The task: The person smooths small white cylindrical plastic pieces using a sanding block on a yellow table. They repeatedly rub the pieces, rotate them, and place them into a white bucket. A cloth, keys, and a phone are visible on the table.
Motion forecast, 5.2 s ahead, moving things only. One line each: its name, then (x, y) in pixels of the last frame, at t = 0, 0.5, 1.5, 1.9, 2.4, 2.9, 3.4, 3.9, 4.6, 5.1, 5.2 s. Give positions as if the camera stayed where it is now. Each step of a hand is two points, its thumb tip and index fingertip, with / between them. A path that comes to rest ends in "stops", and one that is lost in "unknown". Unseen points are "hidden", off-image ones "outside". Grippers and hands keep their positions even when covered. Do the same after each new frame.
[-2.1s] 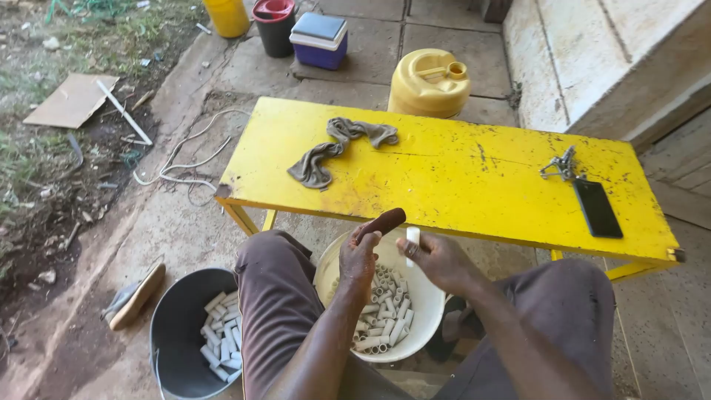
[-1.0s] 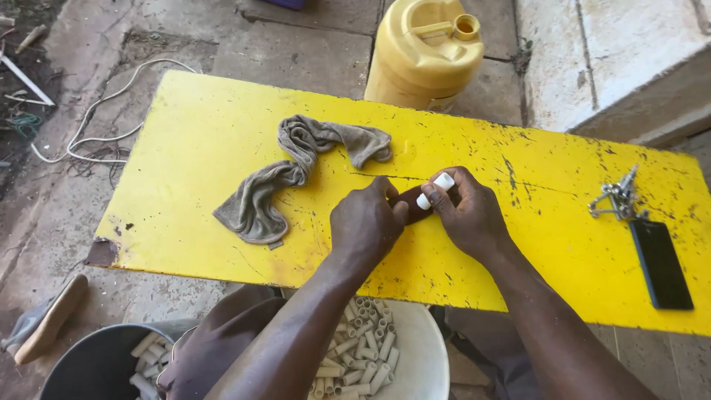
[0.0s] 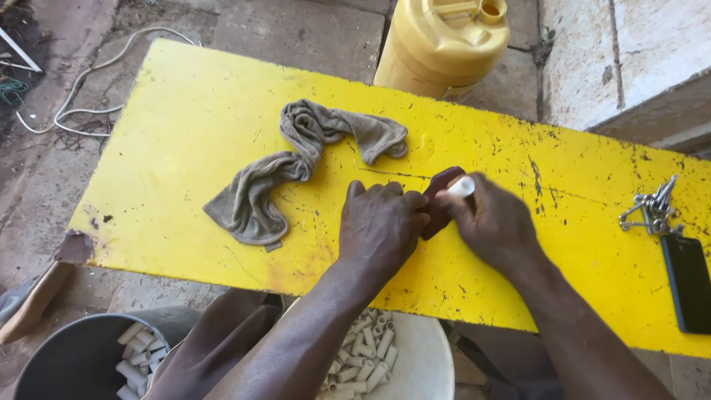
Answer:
small white plastic tube: (460, 189) (473, 182) (459, 170) (490, 164) (487, 181) (468, 197) (450, 187) (432, 211) (422, 230) (444, 177) (458, 170)
dark red-brown sanding block: (440, 201) (441, 203) (435, 194) (440, 197) (433, 200) (433, 198) (427, 210) (425, 201) (427, 203) (427, 226) (427, 226)
left hand: (421, 213)/(422, 211) (418, 211)/(416, 211) (409, 201)/(417, 193) (411, 209)/(417, 200) (412, 208)/(411, 201) (421, 217)/(414, 210) (418, 223)/(433, 178) (409, 229)/(428, 161) (404, 230)/(425, 169) (414, 200)/(430, 165) (422, 190)/(436, 155)
right hand: (443, 195)/(454, 193) (455, 188)/(472, 186) (447, 179)/(463, 172) (495, 165)/(488, 162) (435, 200)/(443, 177) (442, 183)/(445, 177) (428, 217)/(433, 171) (427, 243)/(422, 204) (405, 265)/(416, 225) (428, 209)/(445, 156) (434, 202)/(456, 143)

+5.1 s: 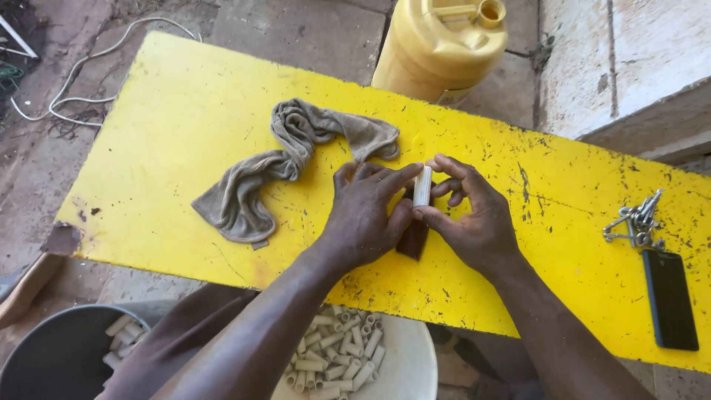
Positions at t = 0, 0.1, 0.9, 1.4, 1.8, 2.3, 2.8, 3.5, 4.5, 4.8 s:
small white plastic tube: (422, 188) (434, 182) (408, 276) (408, 276) (408, 276) (408, 276) (452, 204) (469, 167) (485, 173) (452, 169)
dark red-brown sanding block: (414, 228) (414, 228) (437, 211) (451, 201) (426, 206) (405, 187) (393, 162) (419, 194) (433, 194) (421, 201)
left hand: (404, 204)/(421, 169) (412, 194)/(427, 160) (423, 191)/(422, 171) (409, 248)/(417, 233) (405, 187)/(405, 184) (402, 159)/(400, 159) (381, 137)/(400, 134) (411, 158)/(424, 158) (430, 161)/(440, 154) (410, 154)/(423, 147)
right hand: (418, 213)/(436, 162) (423, 207)/(446, 149) (408, 211)/(417, 193) (440, 191)/(447, 181) (435, 176)/(419, 180) (421, 193)/(428, 175) (436, 206)/(446, 156) (442, 167)/(453, 160) (451, 169)/(442, 162) (426, 179)/(427, 167)

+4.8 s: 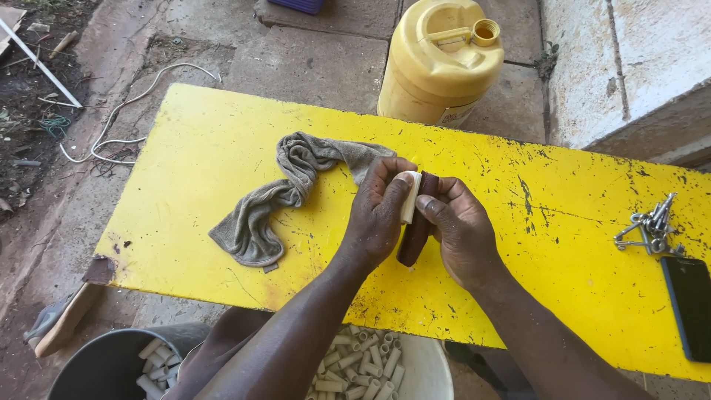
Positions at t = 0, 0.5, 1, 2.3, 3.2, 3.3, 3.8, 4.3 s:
small white plastic tube: (410, 197) (402, 215) (426, 217) (429, 213) (427, 193) (440, 210) (440, 207) (444, 212)
dark red-brown sanding block: (419, 220) (416, 236) (427, 228) (417, 250) (411, 271) (425, 238) (437, 243) (427, 246)
left hand: (403, 177)/(416, 169) (382, 171)/(423, 207) (391, 174)/(437, 222) (390, 180)/(423, 216) (396, 185)/(417, 204) (411, 191)/(432, 214) (405, 187)/(429, 199) (402, 181)/(441, 215)
right hand: (421, 199)/(423, 187) (430, 178)/(422, 196) (442, 172)/(430, 193) (434, 185)/(424, 206) (421, 205)/(413, 229) (440, 182)/(429, 203) (458, 186)/(432, 203) (443, 183)/(433, 201)

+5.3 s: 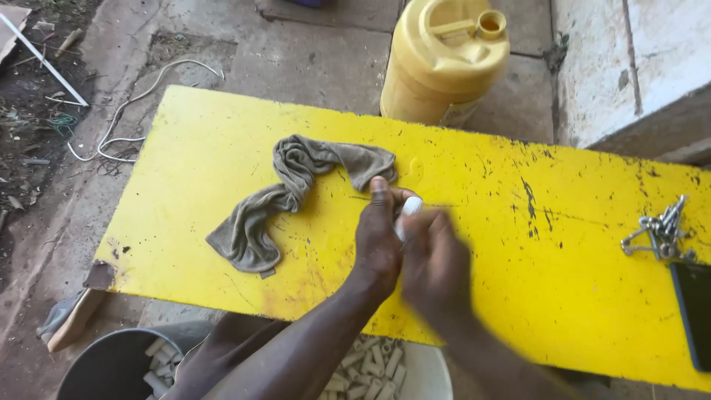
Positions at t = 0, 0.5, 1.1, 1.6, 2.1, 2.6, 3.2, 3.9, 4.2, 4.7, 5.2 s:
small white plastic tube: (408, 216) (430, 217) (404, 206) (407, 206) (422, 212) (411, 221) (406, 196) (410, 201) (411, 224) (408, 225) (412, 217)
dark red-brown sanding block: (436, 227) (441, 214) hidden hidden (479, 202) (423, 225) hidden hidden (421, 238) (419, 230) (438, 212)
left hand: (369, 180)/(418, 202) (437, 193)/(440, 199) (370, 174)/(418, 198) (370, 179)/(415, 203) (403, 178)/(435, 189) (391, 181)/(424, 204) (386, 176)/(415, 192) (379, 172)/(420, 194) (384, 183)/(428, 211) (375, 186)/(420, 210) (377, 175)/(427, 191)
right hand: (411, 218)/(406, 232) (471, 172)/(446, 185) (412, 203)/(408, 217) (408, 214)/(405, 223) (529, 156)/(491, 167) (428, 184)/(423, 194) (403, 214)/(405, 224) (410, 214)/(409, 224) (426, 184)/(421, 200) (430, 185)/(422, 198) (454, 163)/(445, 179)

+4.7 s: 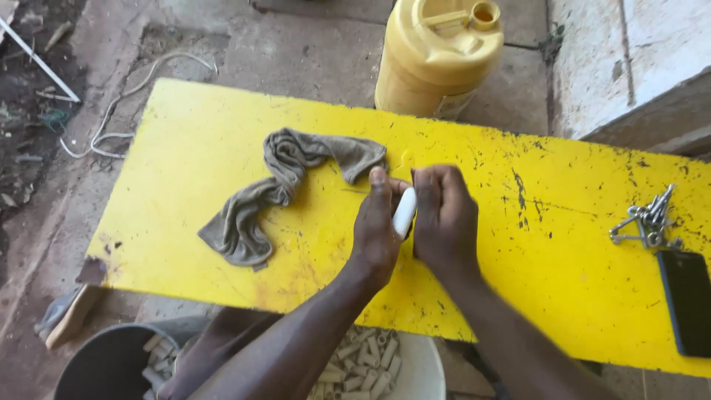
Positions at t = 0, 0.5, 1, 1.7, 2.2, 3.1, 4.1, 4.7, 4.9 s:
small white plastic tube: (404, 212) (408, 204) (410, 193) (396, 192) (406, 192) (423, 213) (389, 197) (392, 208) (398, 207)
dark red-brown sanding block: (416, 217) (435, 199) (432, 206) (396, 258) (406, 264) (434, 205) hidden hidden (409, 233)
left hand: (371, 174)/(416, 197) (373, 163)/(423, 178) (394, 162)/(419, 168) (376, 173)/(412, 191) (388, 172)/(417, 192) (409, 181)/(434, 195) (368, 163)/(405, 174) (370, 165)/(411, 184) (373, 168)/(413, 188)
right hand: (426, 171)/(419, 185) (450, 149)/(441, 166) (445, 161)/(432, 176) (403, 193)/(398, 212) (410, 199)/(407, 215) (447, 152)/(441, 172) (402, 181)/(396, 193) (403, 187)/(396, 205) (416, 172)/(408, 184)

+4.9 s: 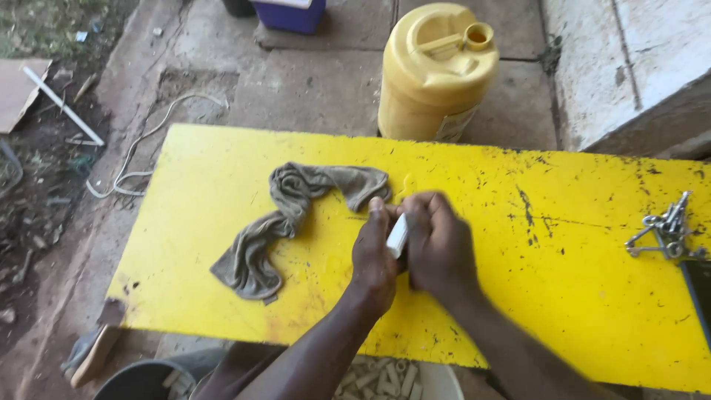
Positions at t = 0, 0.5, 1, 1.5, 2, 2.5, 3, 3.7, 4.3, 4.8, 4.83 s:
small white plastic tube: (398, 236) (390, 239) (393, 222) (397, 215) (395, 221) (380, 218) (384, 220) (390, 218) (386, 218) (387, 232) (391, 233)
dark red-brown sanding block: (410, 261) hidden hidden hidden (447, 230) (411, 231) (373, 233) hidden hidden hidden hidden
left hand: (371, 199)/(412, 215) (367, 199)/(407, 219) (364, 194)/(404, 208) (367, 195)/(405, 206) (373, 189)/(411, 199) (355, 186)/(391, 194) (351, 190)/(393, 213) (349, 185)/(404, 204) (371, 189)/(392, 198) (347, 191)/(402, 212) (348, 190)/(404, 211)
right hand: (412, 201)/(406, 212) (398, 220)/(391, 235) (391, 231)/(387, 238) (384, 230)/(386, 233) (475, 179)/(450, 192) (394, 222)/(388, 234) (372, 253)/(378, 246) (385, 231)/(391, 240) (390, 224)/(394, 226) (399, 206)/(402, 215) (397, 211)/(400, 221)

